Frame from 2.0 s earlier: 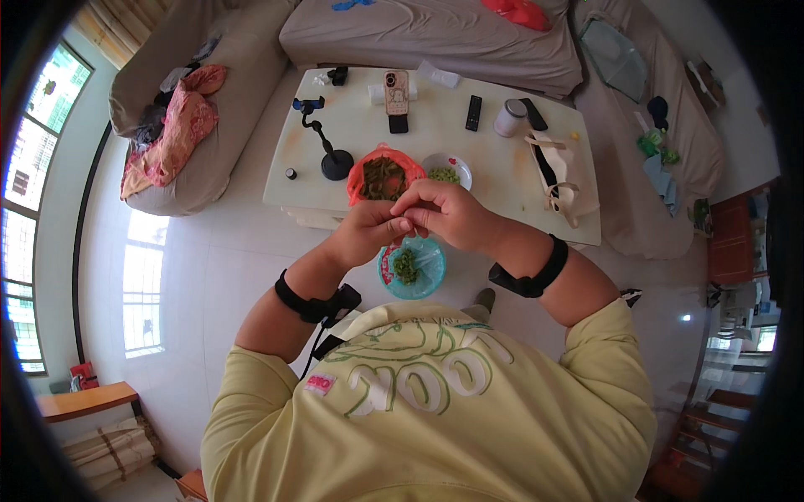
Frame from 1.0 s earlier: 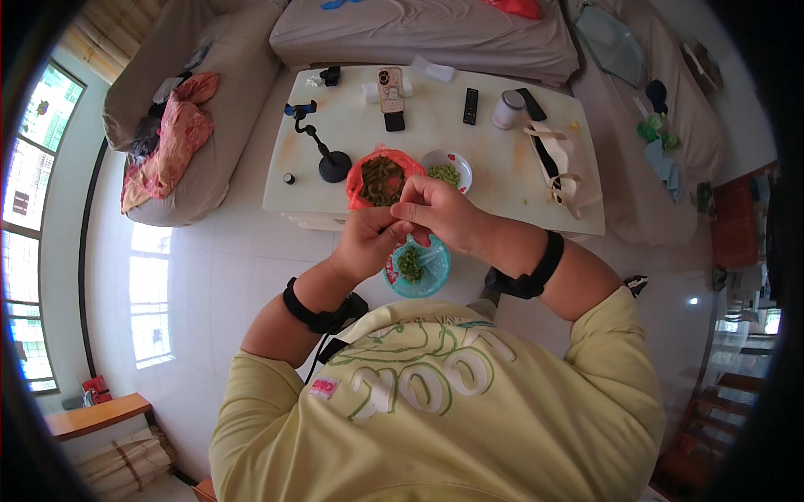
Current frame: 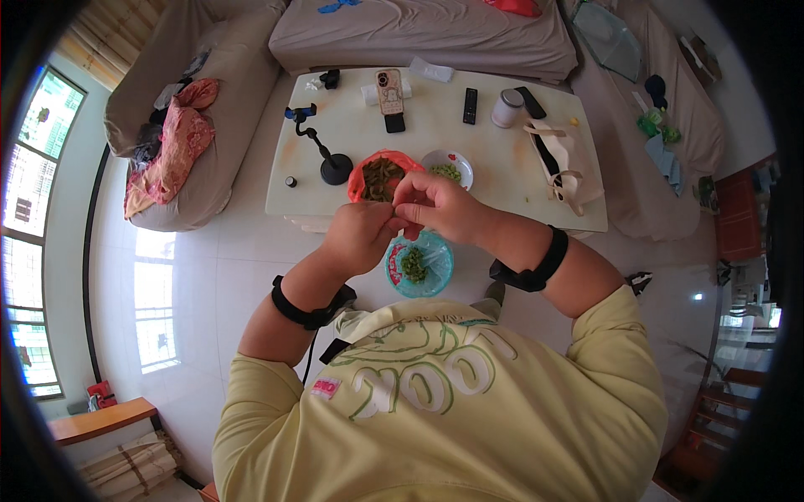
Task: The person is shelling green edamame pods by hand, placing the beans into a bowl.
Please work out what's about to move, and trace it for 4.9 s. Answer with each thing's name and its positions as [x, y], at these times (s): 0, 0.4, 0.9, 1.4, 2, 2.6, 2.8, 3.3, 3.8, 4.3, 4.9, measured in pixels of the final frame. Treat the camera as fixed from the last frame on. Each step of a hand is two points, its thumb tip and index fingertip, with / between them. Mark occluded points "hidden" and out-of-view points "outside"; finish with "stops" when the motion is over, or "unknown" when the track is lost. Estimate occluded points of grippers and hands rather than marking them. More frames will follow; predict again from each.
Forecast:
green edamame pod: hidden [395, 210] [397, 203] [400, 197] [404, 193] [409, 188] [403, 198] [406, 198] [407, 203] [408, 209] [400, 206]
left hand: [401, 219]/[398, 220] [409, 221]/[406, 229] [397, 205]/[405, 207] [397, 209]/[404, 214] [394, 189]/[409, 190] [385, 187]/[399, 195] [391, 187]/[397, 204] [391, 183]/[399, 196] [414, 213]/[421, 214] [394, 203]/[402, 220] [402, 203]/[407, 201]
right hand: [400, 208]/[401, 204] [400, 213]/[400, 212] [404, 204]/[403, 196] [402, 204]/[407, 210] [398, 178]/[402, 191] [396, 197]/[404, 193] [398, 209]/[407, 197] [403, 210]/[411, 194] [407, 225]/[414, 207] [407, 219]/[413, 204] [413, 214]/[398, 190]

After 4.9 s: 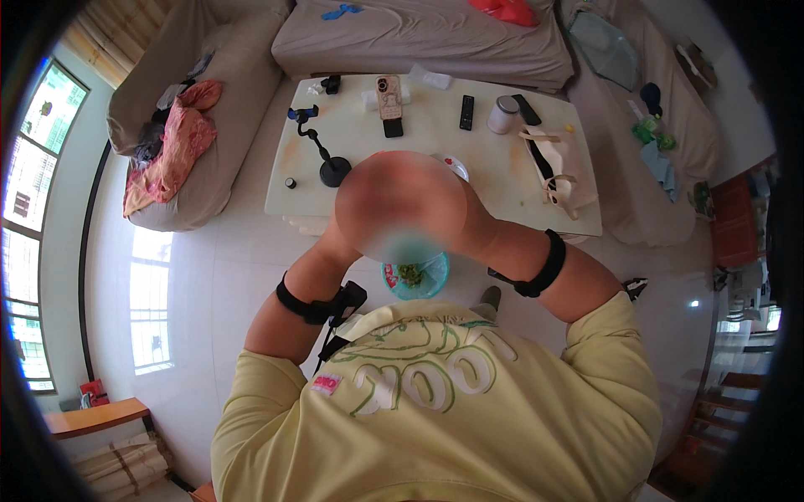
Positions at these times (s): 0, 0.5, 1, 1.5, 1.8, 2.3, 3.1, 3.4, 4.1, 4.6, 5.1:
green edamame pod: [399, 197] [393, 195] [396, 210] [405, 222] hidden hidden hidden hidden hidden hidden hidden
green edamame pod: hidden hidden hidden hidden hidden [383, 235] [387, 201] [389, 186] [397, 201] [386, 193] [376, 186]
left hand: [401, 193]/[406, 193] [395, 199]/[392, 202] [402, 219]/[397, 219] [403, 222]/[404, 230] [415, 259]/[409, 254] [398, 198]/[412, 207] [363, 165]/[397, 171] [390, 183]/[397, 179] [395, 199]/[395, 204] [402, 215]/[402, 209] [369, 188]/[378, 182]
right hand: [411, 204]/[398, 179] [409, 201]/[388, 185] [406, 217]/[397, 198] [412, 224]/[407, 213] [440, 188]/[436, 183] [450, 163]/[444, 157] [390, 220]/[381, 207] [401, 185]/[401, 178] [412, 211]/[418, 202] [405, 203]/[415, 212] [418, 232]/[422, 239]

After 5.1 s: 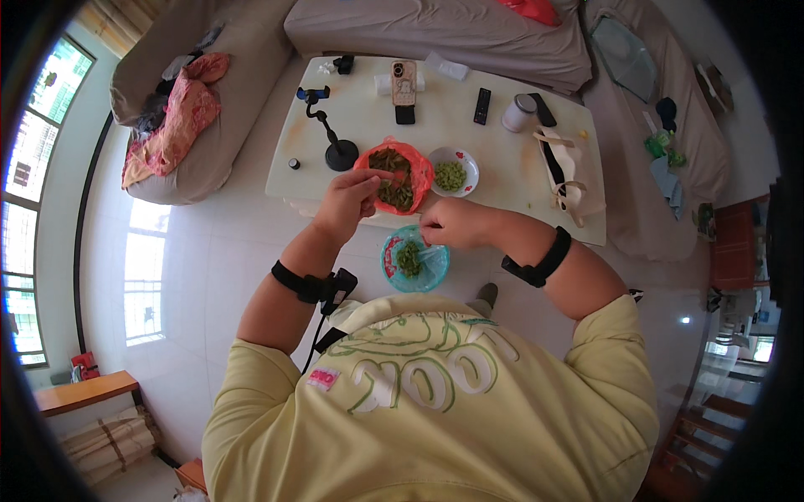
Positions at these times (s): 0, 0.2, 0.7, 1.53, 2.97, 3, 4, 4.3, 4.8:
green edamame pod: [386, 179] [388, 176] [406, 185] hidden [411, 196] [413, 195] [417, 192] [418, 191] [428, 184]
left hand: [378, 182]/[388, 175] [373, 175]/[394, 164] [393, 194]/[401, 168] [407, 214]/[415, 202] [398, 200]/[406, 209] [399, 200]/[408, 210] [400, 199]/[409, 210] [401, 192]/[411, 204] [417, 179]/[428, 191]
right hand: [427, 232]/[430, 240] [429, 237]/[429, 239] [414, 184]/[412, 181] [415, 210]/[428, 200] [427, 177]/[419, 184] [424, 176]/[418, 185] [409, 202]/[414, 214] [414, 198]/[417, 206] [431, 183]/[425, 186]

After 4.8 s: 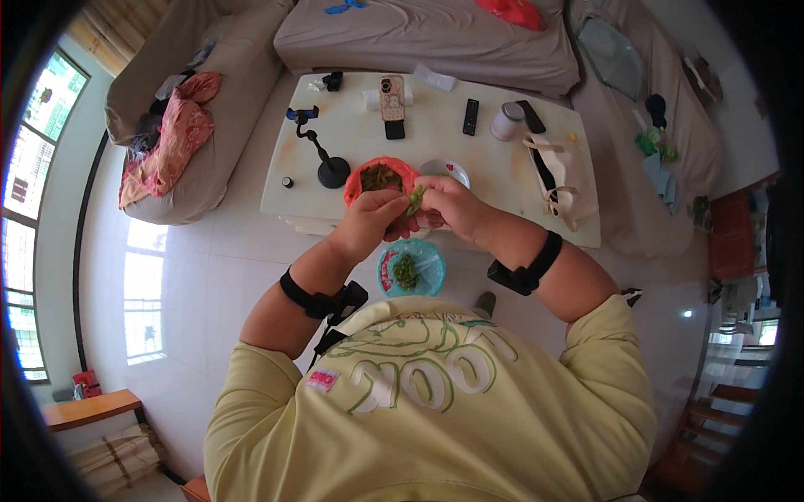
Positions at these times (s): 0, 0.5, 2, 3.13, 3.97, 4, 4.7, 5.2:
green edamame pod: [415, 200] hidden hidden [410, 263] hidden hidden hidden hidden
green edamame pod: hidden hidden hidden hidden hidden hidden [404, 207] [405, 227]
left hand: [404, 196]/[416, 207] [397, 204]/[405, 212] [397, 202]/[407, 202] [405, 247]/[415, 247] [386, 196]/[396, 186] [384, 190]/[398, 182] [386, 196]/[401, 184] [402, 213]/[408, 216]
right hand: [418, 199]/[413, 202] [399, 206]/[421, 192] [400, 216]/[399, 201] [466, 171]/[459, 169] [413, 180]/[408, 176] [406, 192]/[400, 186] [413, 198]/[417, 192] [415, 216]/[420, 206]

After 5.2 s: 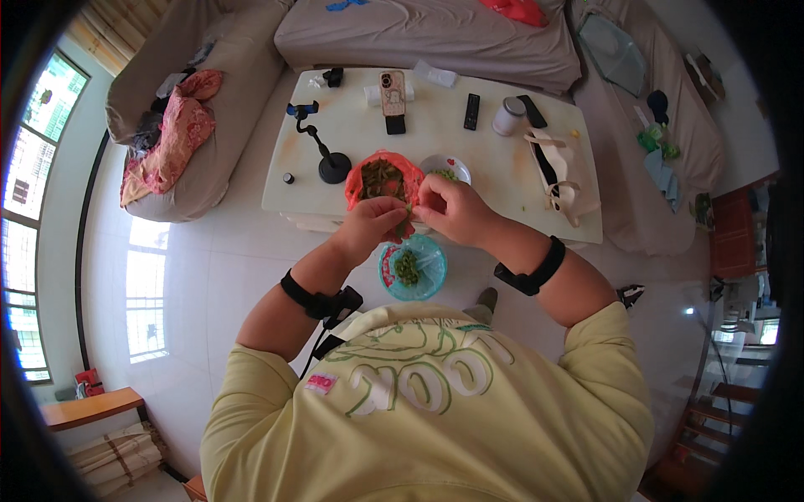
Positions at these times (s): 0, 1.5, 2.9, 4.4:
green edamame pod: [406, 221] [388, 208] hidden [394, 199]
left hand: [403, 207]/[409, 210] [380, 200]/[394, 192] [400, 211]/[407, 217] [395, 205]/[400, 217]
right hand: [416, 210]/[421, 200] [428, 252]/[423, 248] [403, 206]/[410, 203] [405, 202]/[402, 197]

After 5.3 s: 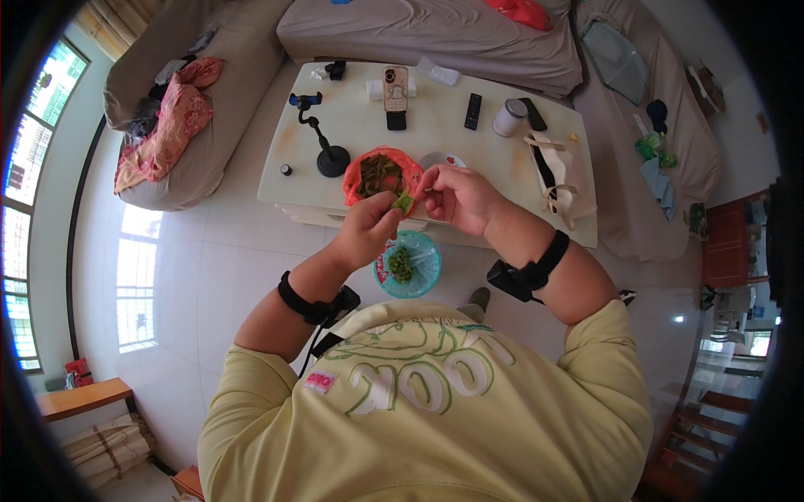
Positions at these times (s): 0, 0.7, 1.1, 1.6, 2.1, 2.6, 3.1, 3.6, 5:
green edamame pod: [403, 202] [407, 228] [408, 240] hidden hidden hidden hidden hidden hidden
handful of green edamame pods: hidden hidden hidden hidden hidden [368, 196] [382, 186] [366, 185] [377, 172]
left hand: [399, 210]/[400, 215] [397, 233]/[399, 231] [399, 246]/[397, 246] [399, 267]/[404, 263] [394, 247]/[393, 240] [392, 260]/[387, 261] [385, 255]/[384, 257] [343, 186]/[368, 185] [379, 144]/[383, 148]
right hand: [434, 176]/[428, 178] [397, 229]/[403, 221] [431, 188]/[433, 197] [457, 193]/[451, 191] [438, 172]/[439, 169] [374, 204]/[361, 189] [380, 190]/[376, 180] [368, 187]/[362, 182] [418, 142]/[410, 126]

